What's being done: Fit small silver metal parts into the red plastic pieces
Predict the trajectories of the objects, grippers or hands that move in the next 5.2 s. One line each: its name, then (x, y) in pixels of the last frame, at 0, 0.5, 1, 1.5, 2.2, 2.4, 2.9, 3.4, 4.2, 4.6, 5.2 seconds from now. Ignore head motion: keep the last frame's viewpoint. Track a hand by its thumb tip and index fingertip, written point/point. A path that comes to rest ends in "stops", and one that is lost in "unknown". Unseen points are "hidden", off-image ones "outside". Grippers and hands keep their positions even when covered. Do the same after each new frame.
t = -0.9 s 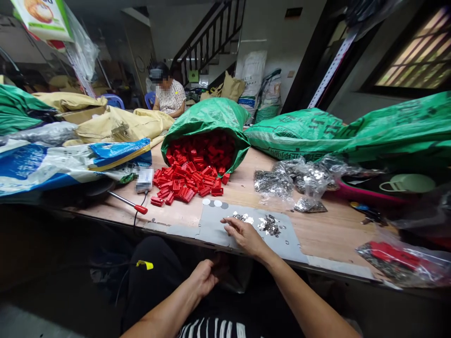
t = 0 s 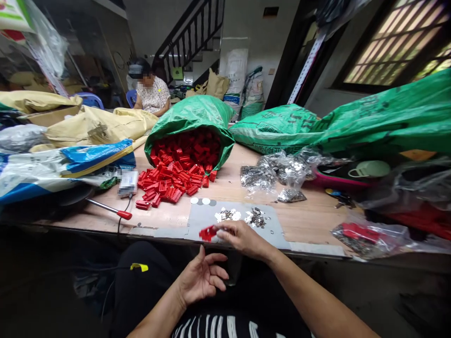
red plastic piece: (208, 233) (218, 275) (221, 266) (224, 248) (221, 249) (220, 249) (221, 250) (223, 259) (224, 261) (216, 251) (213, 245)
small yellow-handled screwdriver: hidden (261, 226) (255, 227) (248, 228) (237, 246) (237, 247) (245, 241) (238, 245) (237, 251) (238, 222) (239, 220)
left hand: (205, 246)/(226, 259) (216, 267)/(221, 263) (222, 268)/(220, 254) (229, 258)/(223, 241) (225, 256)/(222, 239) (224, 255)/(222, 239) (225, 258)/(221, 240) (227, 264)/(228, 250) (228, 270)/(222, 253) (220, 256)/(214, 243) (216, 249)/(209, 237)
right hand: (219, 231)/(211, 231) (256, 228)/(252, 228) (268, 218)/(266, 218) (245, 232)/(246, 235) (233, 246)/(230, 248) (233, 249)/(230, 251) (237, 242)/(233, 243) (227, 252)/(235, 251) (232, 261)/(235, 256) (236, 223)/(235, 225) (233, 221)/(234, 222)

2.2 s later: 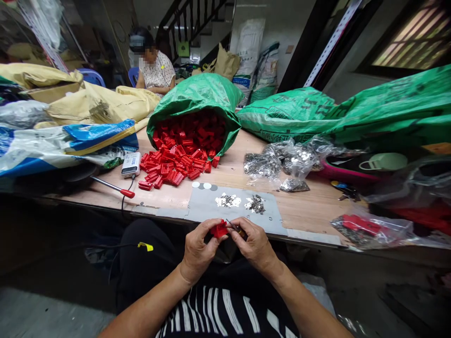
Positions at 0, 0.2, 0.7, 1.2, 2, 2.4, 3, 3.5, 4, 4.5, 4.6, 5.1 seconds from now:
red plastic piece: (219, 229) (219, 229) (220, 230) (221, 238) (222, 240) (215, 231) (212, 226) (211, 221) (216, 222) (210, 215) stops
small yellow-handled screwdriver: (235, 228) (236, 228) (243, 223) (237, 227) (235, 233) (238, 206) (239, 205) (229, 222) (231, 224) (229, 217) (230, 218) (226, 222)
left hand: (223, 236)/(221, 220) (222, 235)/(222, 221) (223, 237)/(220, 222) (224, 243)/(226, 231) (225, 248)/(221, 233) (218, 235)/(213, 224) (214, 230)/(209, 218) (213, 221)/(210, 207) (216, 221)/(217, 207) (215, 221)/(215, 205) (215, 220)/(218, 207) (217, 223)/(221, 208)
right hand: (231, 227)/(228, 229) (231, 230)/(228, 232) (236, 224)/(232, 225) (225, 232)/(233, 233) (230, 241)/(233, 237) (236, 208)/(235, 209) (233, 205)/(234, 207) (224, 224)/(221, 225) (224, 229)/(223, 226) (227, 219)/(222, 214) (227, 219)/(222, 217) (227, 222)/(223, 222)

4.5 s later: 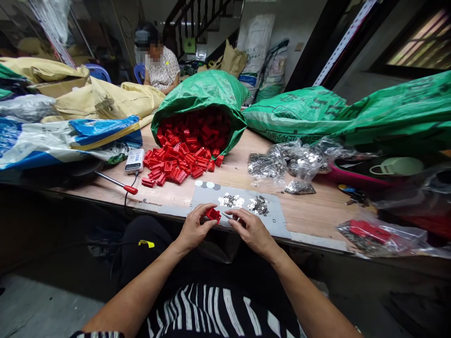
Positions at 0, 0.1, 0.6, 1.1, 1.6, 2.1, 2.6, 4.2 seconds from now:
red plastic piece: (213, 215) (213, 215) (215, 216) (216, 216) (209, 215) (216, 223) (217, 226) hidden
left hand: (217, 221)/(218, 205) (217, 220)/(220, 206) (220, 223)/(224, 208) (220, 222)/(224, 211) (219, 220)/(214, 208) (213, 215)/(218, 218) (212, 216)/(220, 219) (215, 272)/(230, 273)
right hand: (230, 219)/(224, 214) (229, 220)/(225, 217) (230, 223)/(225, 223) (228, 222)/(224, 225) (231, 223)/(226, 222) (226, 233)/(219, 215) (228, 232)/(219, 218) (200, 178)/(200, 171)

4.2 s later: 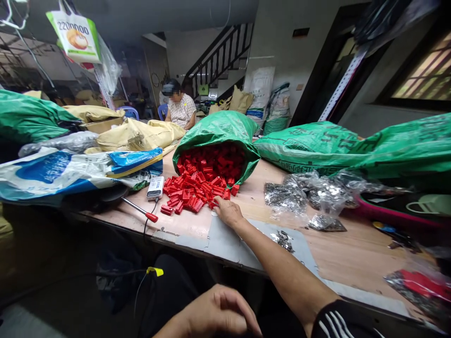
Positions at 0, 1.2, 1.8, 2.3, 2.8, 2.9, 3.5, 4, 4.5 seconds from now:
red plastic piece: (213, 204) (234, 246) (234, 246) (234, 246) (234, 246) (234, 246) (238, 253) (244, 265) (246, 270)
small yellow-handled screwdriver: hidden (270, 243) (274, 241) (281, 245) (286, 247) (287, 247) (266, 258) (262, 265) (266, 266)
right hand: (216, 207)/(214, 200) (265, 243)/(263, 240) (271, 242)/(274, 243) (274, 243)/(272, 242) (276, 242)/(274, 241) (276, 243)/(274, 241) (257, 254)/(254, 252) (259, 266)/(252, 265) (260, 266)/(254, 267)

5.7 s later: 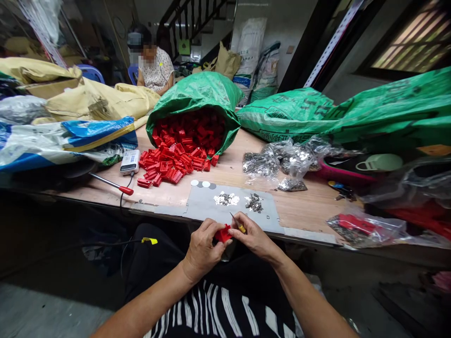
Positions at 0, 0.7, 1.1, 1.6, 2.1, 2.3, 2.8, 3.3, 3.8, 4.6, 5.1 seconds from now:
red plastic piece: (223, 235) (219, 233) (208, 222) (207, 220) (210, 213) (213, 215) (215, 216) (208, 213) (209, 213) (209, 213) (207, 218)
small yellow-handled screwdriver: (238, 224) (232, 225) (235, 201) (235, 199) (233, 211) (231, 215) (232, 215) (230, 216) (223, 219) (219, 220) (230, 222)
left hand: (228, 238)/(228, 228) (222, 239)/(219, 226) (210, 224)/(209, 212) (209, 222)/(206, 207) (212, 216)/(209, 201) (216, 219)/(215, 203) (216, 217)/(215, 203) (214, 219)/(212, 207) (212, 219)/(215, 205) (213, 218)/(216, 207) (214, 215)/(210, 214)
right hand: (229, 229)/(235, 228) (227, 232)/(229, 226) (232, 202)/(230, 202) (232, 201)/(230, 200) (223, 212)/(225, 209) (221, 218)/(225, 216) (224, 216)/(228, 218) (226, 218)/(223, 215) (224, 219)/(220, 219) (220, 218)/(218, 220) (228, 226)/(221, 216)

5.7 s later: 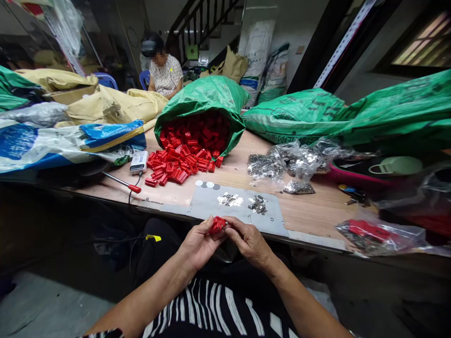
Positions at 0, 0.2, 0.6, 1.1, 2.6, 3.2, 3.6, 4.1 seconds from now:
red plastic piece: hidden hidden hidden hidden (208, 221) (214, 232) (214, 226) (217, 229)
small yellow-handled screwdriver: hidden hidden hidden hidden (221, 223) (256, 207) (253, 205) (233, 218)
left hand: (214, 215)/(218, 218) (213, 216)/(218, 219) (214, 221)/(216, 225) (212, 230)/(215, 234) (202, 223)/(215, 229) (213, 231)/(216, 220) (215, 231)/(214, 215) (212, 222)/(221, 218)
right hand: (227, 229)/(218, 219) (226, 228)/(218, 220) (227, 225)/(217, 224) (219, 211)/(214, 209) (213, 231)/(208, 218) (255, 207)/(254, 206) (252, 206)/(251, 205) (230, 218)/(228, 217)

